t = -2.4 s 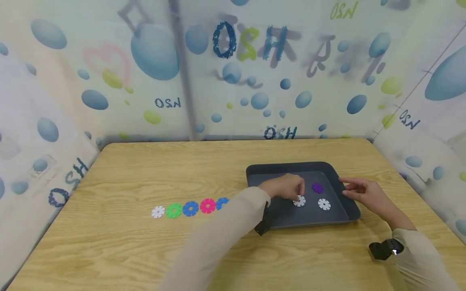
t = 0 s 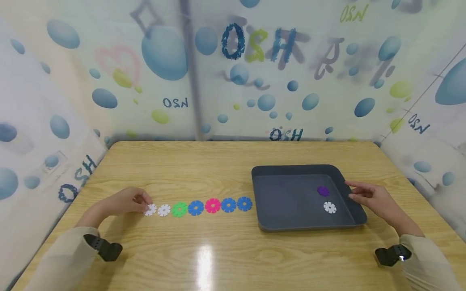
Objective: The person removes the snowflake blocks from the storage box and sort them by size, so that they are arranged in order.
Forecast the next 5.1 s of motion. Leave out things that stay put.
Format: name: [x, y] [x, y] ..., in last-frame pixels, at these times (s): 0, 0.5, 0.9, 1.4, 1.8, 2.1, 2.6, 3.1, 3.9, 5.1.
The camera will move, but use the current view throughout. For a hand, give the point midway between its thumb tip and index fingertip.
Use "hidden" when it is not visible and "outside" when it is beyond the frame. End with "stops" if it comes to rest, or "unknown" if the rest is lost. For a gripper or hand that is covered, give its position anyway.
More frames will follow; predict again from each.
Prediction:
white snowflake block: [330, 208] [330, 208] [330, 208] [330, 208] [330, 208] [330, 208] [330, 208] [323, 208] [269, 191] [145, 206]
left hand: [145, 207] [169, 194] [230, 191] [285, 203] [314, 204] [326, 206] [326, 208] [320, 205] [267, 188] [143, 201]

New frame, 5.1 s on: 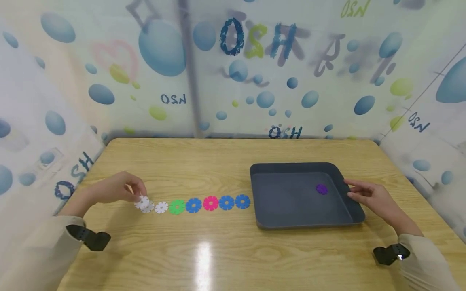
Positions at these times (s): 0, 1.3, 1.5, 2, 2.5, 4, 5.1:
purple snowflake block: [322, 189] [322, 189] [322, 189] [322, 189] [322, 189] [319, 200] [268, 178]
left hand: [140, 198] [153, 187] [186, 179] [269, 180] [313, 189] [314, 199] [267, 176]

